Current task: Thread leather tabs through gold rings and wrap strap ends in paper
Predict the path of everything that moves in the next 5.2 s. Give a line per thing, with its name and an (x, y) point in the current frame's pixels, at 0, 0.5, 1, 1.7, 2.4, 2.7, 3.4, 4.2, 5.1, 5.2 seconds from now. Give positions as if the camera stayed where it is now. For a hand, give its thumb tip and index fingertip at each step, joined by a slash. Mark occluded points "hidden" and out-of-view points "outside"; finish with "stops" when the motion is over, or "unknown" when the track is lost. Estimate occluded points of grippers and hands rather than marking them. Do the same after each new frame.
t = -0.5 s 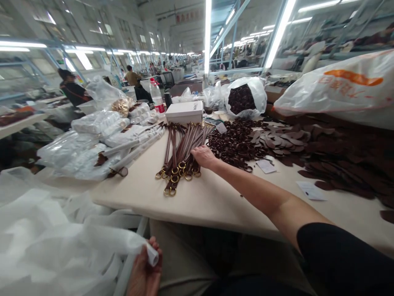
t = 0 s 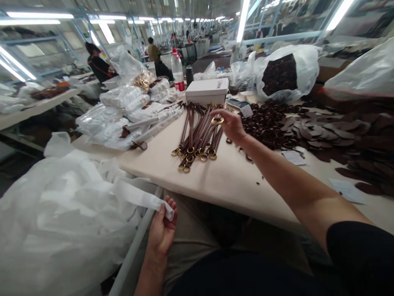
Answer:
white paper sleeve: (145, 198) (140, 189) (149, 193) (148, 198) (181, 209) (186, 206) (208, 223) (200, 225) stops
brown leather strap with gold rings: (223, 122) (256, 195) (206, 216) (209, 217) (237, 237) (245, 227) (216, 227) (212, 232) (205, 230) (206, 231)
left hand: (164, 208)/(165, 200) (160, 192)/(160, 192) (170, 198)/(170, 198) (174, 204)/(174, 200) (206, 218)/(205, 215) (213, 215)/(210, 205) (181, 207)/(190, 205) (187, 218)/(195, 208) (207, 232)/(214, 238) (210, 234)/(214, 244)
right hand: (217, 114)/(211, 113) (232, 199)/(242, 214) (197, 217)/(204, 227) (230, 221)/(221, 209) unknown

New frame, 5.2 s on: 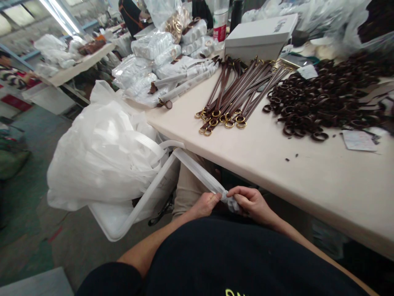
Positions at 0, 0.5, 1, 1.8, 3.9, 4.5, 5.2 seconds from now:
white paper sleeve: (211, 183) (204, 177) (203, 181) (220, 196) hidden hidden (221, 197)
brown leather strap with gold rings: (217, 188) (210, 180) (211, 193) (210, 171) hidden hidden (221, 165)
small bunch of brown leather tabs: hidden hidden hidden hidden outside outside (287, 149)
left hand: (220, 191)/(222, 201) (218, 189)/(221, 196) (194, 176)/(202, 183) (221, 199)/(218, 197) unknown
right hand: (233, 195)/(229, 199) (206, 180)/(206, 181) (210, 199)/(211, 202) (213, 177)/(208, 181) outside outside (292, 157)/(298, 151)

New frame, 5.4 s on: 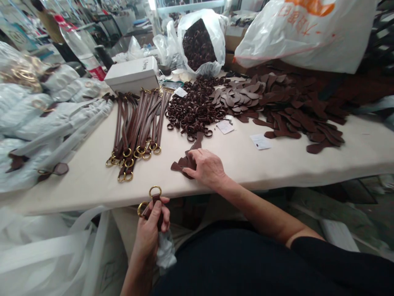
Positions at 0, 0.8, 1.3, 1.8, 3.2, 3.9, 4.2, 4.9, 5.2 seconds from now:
white paper sleeve: (165, 250) (160, 265) (158, 271) (155, 274) hidden (160, 265) (158, 267) stops
brown leather strap with gold rings: (153, 209) (148, 214) (147, 220) (145, 219) (170, 238) (145, 232) (143, 234) (138, 235) (135, 237)
brown leather tab: (190, 162) (173, 205) (168, 214) (167, 218) (179, 223) hidden hidden hidden hidden
brown leather tab: hidden (184, 173) (184, 173) (184, 173) (184, 173) (169, 211) (166, 217) (168, 215) (167, 222)
left hand: (162, 201)/(166, 200) (160, 210)/(162, 217) (154, 215)/(159, 228) (157, 217)/(158, 217) (168, 237)/(170, 239) (156, 219)/(161, 230) (157, 222)/(161, 239) (151, 221)/(159, 235) (148, 225)/(159, 239)
right hand: (185, 169)/(189, 158) (178, 197)/(172, 193) (172, 213)/(170, 215) (170, 211)/(173, 227) (175, 215)/(176, 212) (179, 195)/(174, 198) (172, 202)/(168, 204) (181, 210)/(180, 213) (182, 214)/(180, 219)

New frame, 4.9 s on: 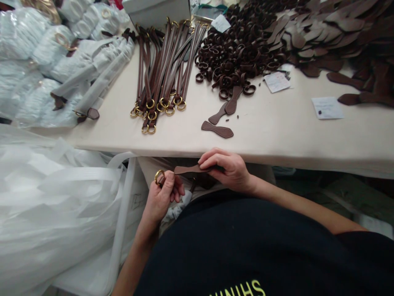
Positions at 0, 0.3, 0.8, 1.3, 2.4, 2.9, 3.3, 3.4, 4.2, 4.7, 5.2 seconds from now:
white paper sleeve: (177, 207) (177, 208) (180, 206) (156, 205) hidden (169, 191) (186, 174) (169, 142) (100, 77) stops
brown leather strap with gold rings: (161, 180) (158, 181) (164, 186) (175, 183) (187, 193) (157, 185) (181, 175) (170, 143) (101, 84) stops
brown leather tab: (192, 169) (191, 174) (190, 176) (189, 179) (180, 183) (84, 149) (56, 192) (48, 178) (87, 115) stops
brown leather strap with gold rings: hidden hidden hidden hidden hidden hidden hidden hidden (137, 70) (180, 84) (261, 112)
left hand: (174, 171)/(179, 185) (171, 174)/(179, 188) (179, 178)/(182, 191) (187, 176)/(188, 189) (187, 184)/(191, 218) (38, 147)/(93, 190) (69, 185)/(97, 177) (65, 167)/(83, 159) (44, 173)/(55, 167) (125, 166)/(135, 163) (125, 154)/(129, 154)
right hand: (204, 168)/(202, 171) (205, 172)/(202, 176) (194, 185)/(193, 172) (191, 181)/(192, 178) (178, 165)/(185, 180) (177, 205)/(168, 197) unknown

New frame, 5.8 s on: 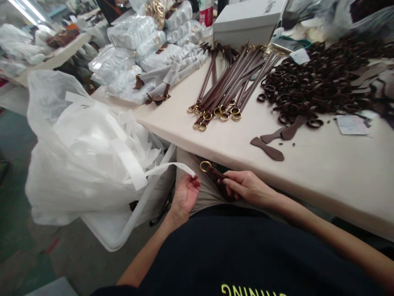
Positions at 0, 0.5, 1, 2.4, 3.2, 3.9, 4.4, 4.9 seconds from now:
white paper sleeve: (172, 165) (170, 158) (170, 159) (181, 170) (202, 164) (318, 206) (317, 204) (363, 242)
brown leather strap with gold rings: (222, 177) (209, 176) (209, 176) (211, 179) (252, 187) (367, 230) (325, 213) (365, 248)
left hand: (190, 172)/(188, 172) (188, 170)/(187, 167) (190, 169)/(186, 169) (207, 176)/(205, 178) (235, 175)/(231, 171) (360, 226)/(338, 219) (328, 213)/(311, 204) (223, 164)/(241, 165)
right hand: (221, 182)/(221, 188) (213, 181)/(213, 182) (211, 179)/(210, 179) (205, 182)/(213, 192) (268, 199)/(254, 188) (389, 245)/(370, 232) (334, 216)/(309, 203) unknown

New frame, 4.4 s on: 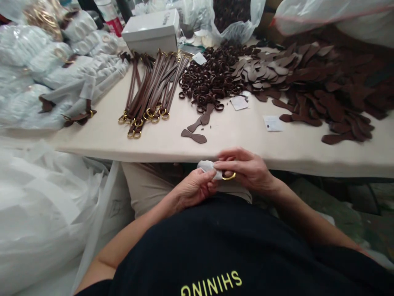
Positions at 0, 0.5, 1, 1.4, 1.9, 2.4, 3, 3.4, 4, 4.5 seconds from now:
white paper sleeve: (208, 168) (231, 182) (152, 183) (141, 161) (165, 186) (164, 189) (162, 184) (174, 189) (166, 188) (168, 187)
brown leather strap with gold rings: (222, 171) (239, 184) (155, 186) (149, 176) (159, 171) (153, 165) (152, 169) (162, 166) (156, 165) (155, 166)
left hand: (217, 171)/(218, 168) (162, 162)/(177, 157) (97, 146)/(111, 138) (141, 158)/(150, 150) (161, 179)/(168, 182) (133, 170)/(141, 157) (146, 153)/(155, 150) (162, 164)/(168, 164) (160, 163)/(161, 157) (156, 161)/(158, 156)
right hand: (225, 171)/(214, 168) (286, 168)/(271, 185) (187, 171)/(187, 181) (149, 181)/(153, 189) (152, 162)/(149, 172) (152, 175)/(151, 182) (163, 160)/(157, 162) (156, 153)/(155, 160) (163, 186)/(164, 185) (168, 176)/(173, 184)

